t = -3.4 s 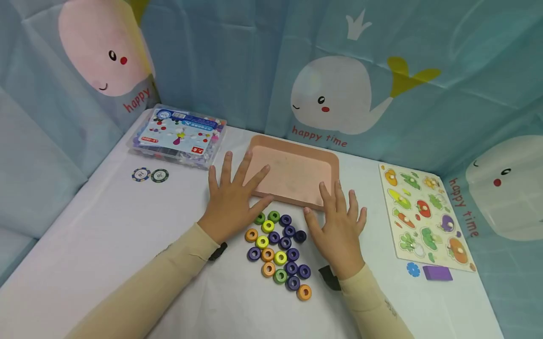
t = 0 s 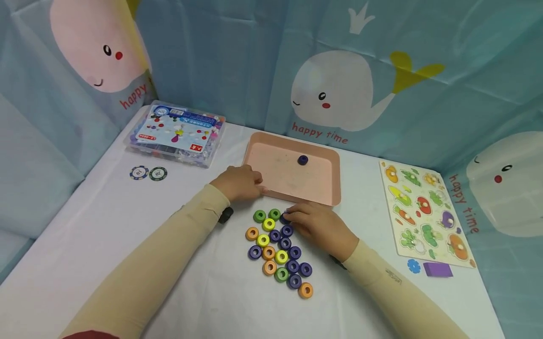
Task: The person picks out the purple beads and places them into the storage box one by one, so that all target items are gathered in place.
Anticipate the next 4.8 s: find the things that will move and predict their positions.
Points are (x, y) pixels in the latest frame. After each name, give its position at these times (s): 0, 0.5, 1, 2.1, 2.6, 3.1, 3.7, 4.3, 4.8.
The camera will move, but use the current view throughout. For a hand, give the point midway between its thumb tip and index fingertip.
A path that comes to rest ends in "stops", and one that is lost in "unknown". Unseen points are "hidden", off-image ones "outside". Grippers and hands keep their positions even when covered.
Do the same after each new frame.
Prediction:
purple ring bead: (285, 218) (287, 214) (290, 153) stops
purple ring bead: (287, 231) (287, 231) (287, 231) (285, 229) (287, 219) (313, 159) stops
right hand: (283, 223) (280, 213) (282, 156) (283, 239) (285, 222) (307, 160) (306, 163) (299, 262) (293, 259)

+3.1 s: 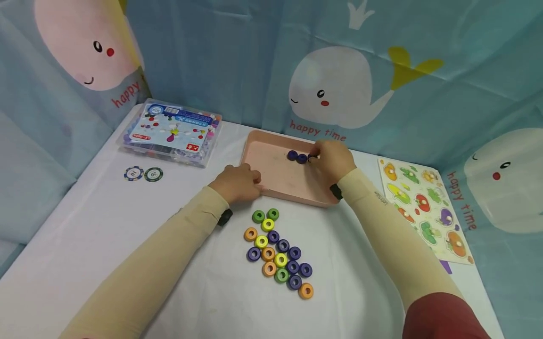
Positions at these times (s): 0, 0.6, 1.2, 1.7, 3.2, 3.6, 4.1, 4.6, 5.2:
purple ring bead: (294, 253) (294, 253) (294, 253) (294, 252) (320, 162) stops
purple ring bead: (283, 245) (283, 245) (283, 245) (283, 245) (283, 245) (283, 245) (282, 244) (283, 242) (282, 147)
right hand: (305, 158) (305, 162) (299, 263) (293, 260) (316, 163) (288, 231) (280, 249) (279, 248) (278, 151)

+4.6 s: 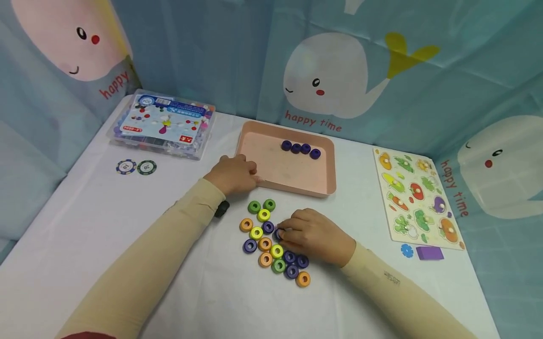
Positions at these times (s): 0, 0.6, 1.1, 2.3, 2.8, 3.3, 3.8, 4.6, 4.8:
purple ring bead: (280, 234) (278, 139) (279, 146) stops
purple ring bead: (268, 227) (268, 227) (268, 227) (267, 226) (272, 205) (270, 138) (272, 143) stops
right hand: (276, 240) (273, 143) (275, 147) (261, 234) (268, 209) (264, 140) (266, 139) (299, 266) (299, 269)

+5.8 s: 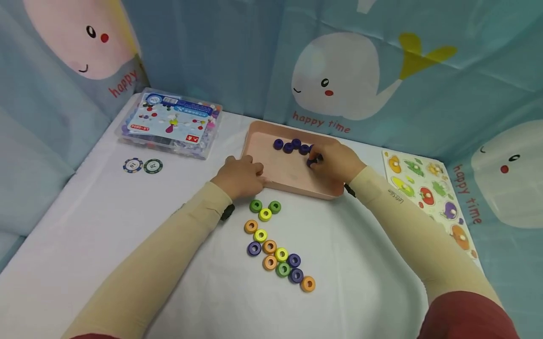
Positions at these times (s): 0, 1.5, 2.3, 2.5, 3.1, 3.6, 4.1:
purple ring bead: (294, 260) (291, 261) (293, 251) (306, 192) (301, 162) stops
right hand: (306, 163) (289, 269) (291, 257) (303, 201) (296, 165) (297, 161) (248, 253)

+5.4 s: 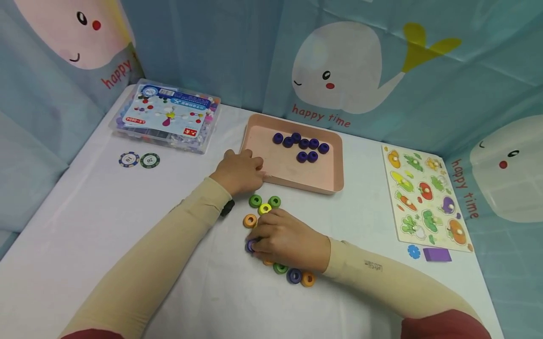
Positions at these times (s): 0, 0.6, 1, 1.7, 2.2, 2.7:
purple ring bead: (252, 246) (299, 148) stops
purple ring bead: (294, 276) (294, 276) (294, 276) (293, 276) (293, 275) (304, 162)
right hand: (248, 252) (293, 151) (289, 151) (291, 280) (291, 284) (298, 167)

